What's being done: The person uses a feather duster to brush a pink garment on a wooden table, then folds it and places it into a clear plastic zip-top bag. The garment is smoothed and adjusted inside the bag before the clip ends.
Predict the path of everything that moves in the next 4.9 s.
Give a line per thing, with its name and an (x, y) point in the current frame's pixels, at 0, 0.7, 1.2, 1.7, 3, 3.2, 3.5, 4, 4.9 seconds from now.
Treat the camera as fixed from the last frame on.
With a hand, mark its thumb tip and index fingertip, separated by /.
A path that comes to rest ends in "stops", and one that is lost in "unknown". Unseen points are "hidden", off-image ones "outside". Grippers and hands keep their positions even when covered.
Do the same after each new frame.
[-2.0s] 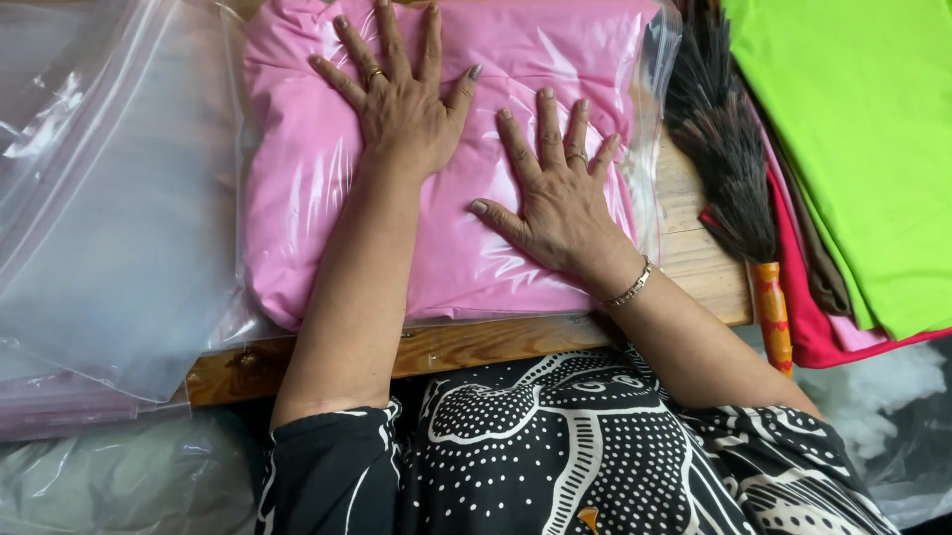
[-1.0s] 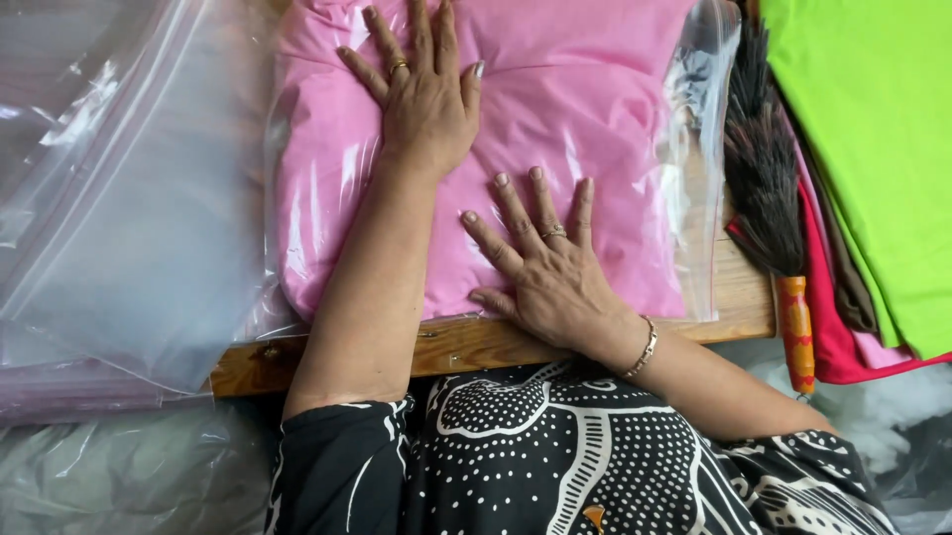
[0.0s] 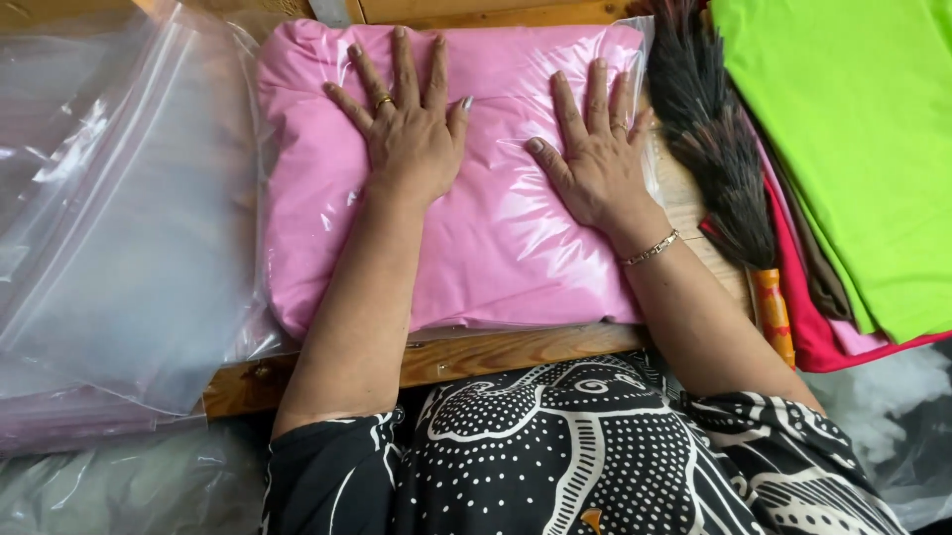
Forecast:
left hand: (465, 99)/(435, 36) (464, 96)/(434, 36) (549, 135)/(517, 51) (559, 163)/(534, 77) (566, 171)/(539, 88) (566, 170)/(541, 87) (569, 174)/(547, 84) (563, 167)/(535, 81) (566, 161)/(532, 70)
right hand: (527, 140)/(556, 70) (595, 94)/(649, 41) (624, 79)/(627, 82) (673, 45)/(637, 43) (603, 58)/(604, 42) (586, 71)/(590, 24) (574, 64)/(576, 50) (602, 72)/(616, 97) (640, 272)/(631, 247)

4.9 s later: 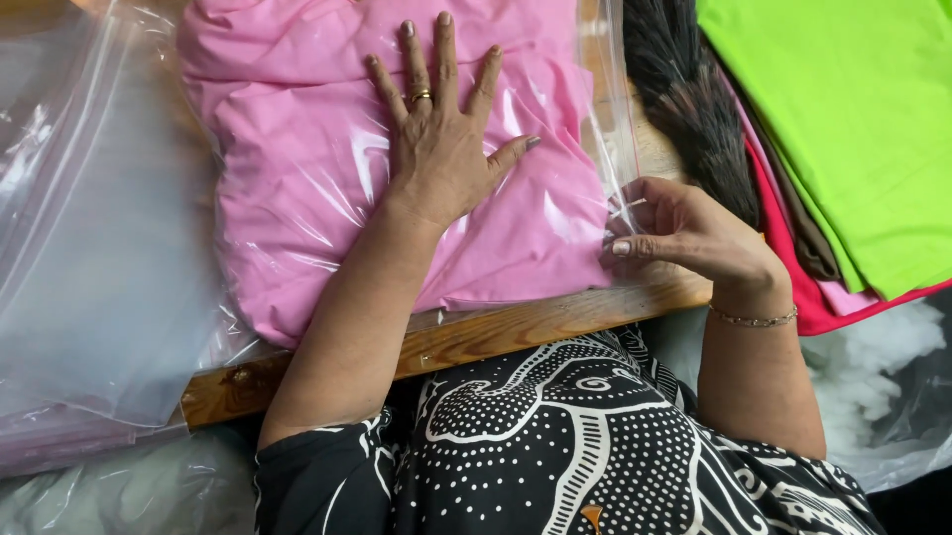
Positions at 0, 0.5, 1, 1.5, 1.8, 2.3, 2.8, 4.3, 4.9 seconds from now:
clear zip-top bag with pink garment: (409, 152) (408, 154) (412, 159) (421, 155) (419, 156) (467, 151) (476, 148) (544, 180) (550, 165)
left hand: (539, 137)/(497, 42) (537, 133)/(495, 40) (537, 129)/(502, 35) (545, 136)/(507, 40) (544, 122)/(500, 27) (463, 118)/(397, 42) (435, 108)/(376, 40) (461, 187)/(397, 141) (530, 259)/(481, 195)
right hand: (621, 247)/(612, 222) (596, 244)/(618, 235) (644, 135)/(622, 139) (562, 95)/(552, 84) (579, 176)/(591, 166) (631, 102)/(700, 31) (502, 113)/(530, 38) (564, 150)/(580, 56) (552, 208)/(578, 134)

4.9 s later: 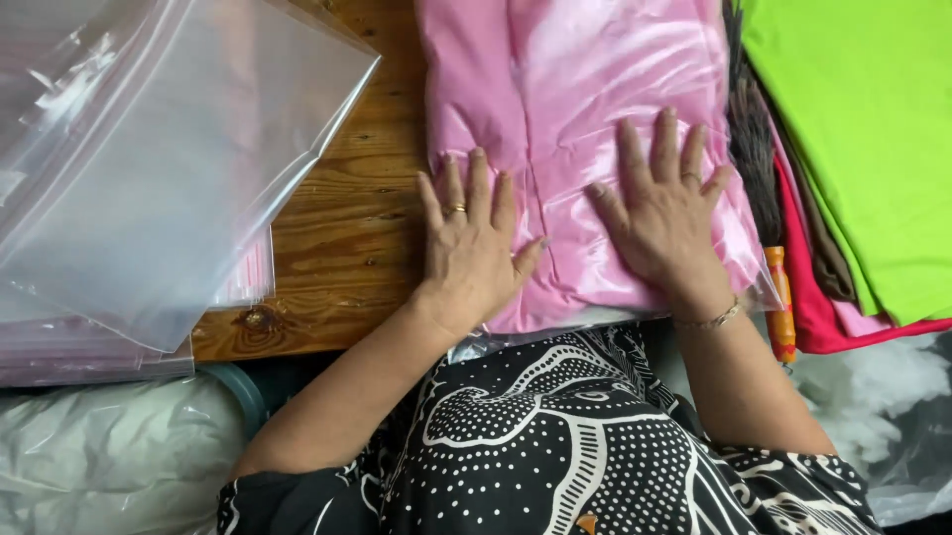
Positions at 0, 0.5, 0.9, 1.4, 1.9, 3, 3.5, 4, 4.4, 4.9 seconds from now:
clear zip-top bag with pink garment: (583, 149) (516, 187) (513, 192) (514, 177) (516, 179) (510, 166) (519, 156) (530, 145) (521, 147) (530, 123)
left hand: (552, 240)/(512, 172) (467, 220)/(437, 176) unknown
right hand: (581, 190)/(614, 123) (646, 267)/(644, 230) (536, 66)/outside (522, 84)/(556, 31) (523, 77)/(554, 25) (567, 46)/outside (533, 134)/(553, 67) (538, 129)/(562, 60) (548, 255)/(558, 160) (531, 239)/(539, 163)

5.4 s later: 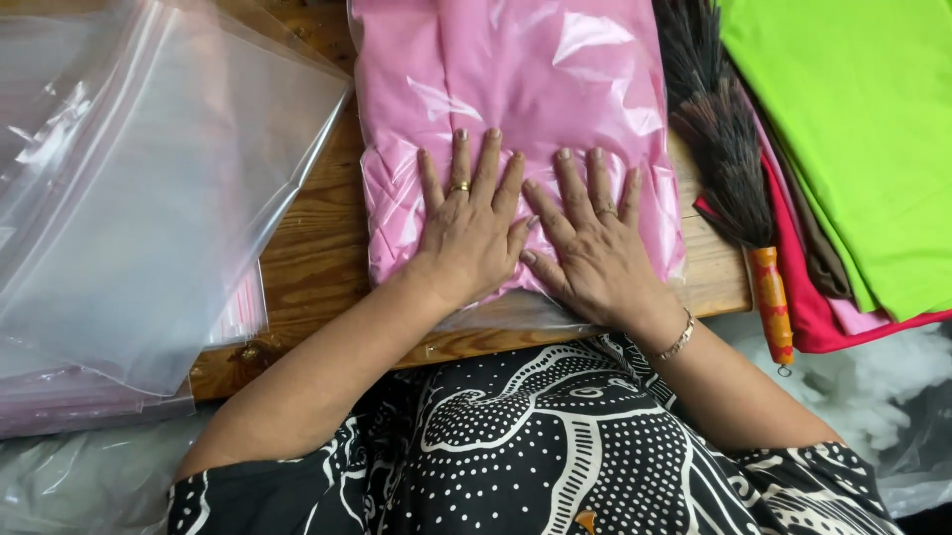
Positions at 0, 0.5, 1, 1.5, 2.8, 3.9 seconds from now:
clear zip-top bag with pink garment: (515, 134) (518, 143) (509, 211) (495, 199) (512, 174) (480, 119)
left hand: (528, 223)/(519, 156) (491, 119)/(460, 42) (465, 96)/(410, 55) (496, 73)/(476, 26) (576, 242)/(514, 149) (485, 176)/(494, 180)
right hand: (523, 258)/(526, 185) (609, 160)/(641, 104) (639, 109)/(676, 129) (507, 113)/(508, 57) (626, 75)/(715, 28) (678, 110)/(679, 125)

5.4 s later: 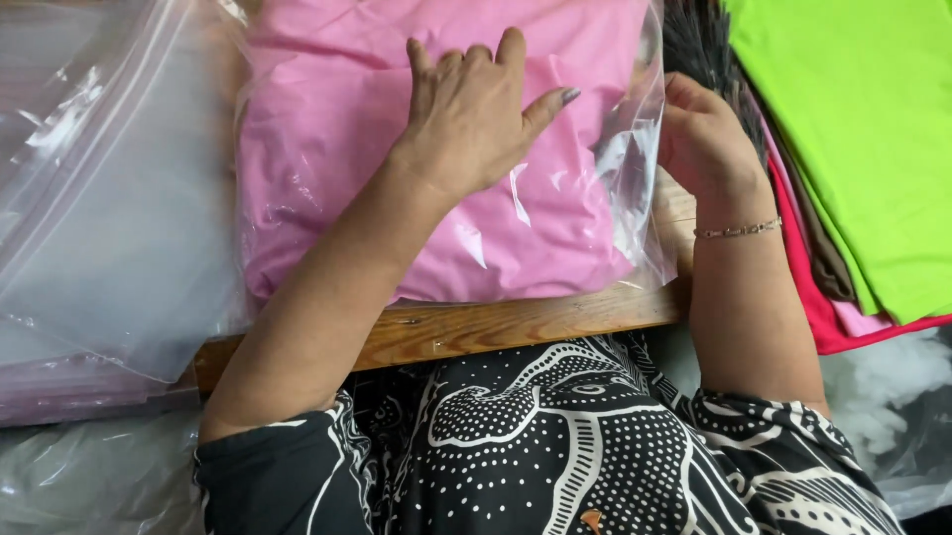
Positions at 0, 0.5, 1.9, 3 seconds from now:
clear zip-top bag with pink garment: (443, 141) (427, 147) (420, 158) (418, 160)
left hand: (573, 89)/(515, 51) (606, 68)/(563, 2) (548, 99)/(535, 40) (547, 99)/(532, 40)
right hand: (626, 112)/(620, 105) (699, 15)/outside (613, 219)/(590, 218) (634, 277)/(650, 271)

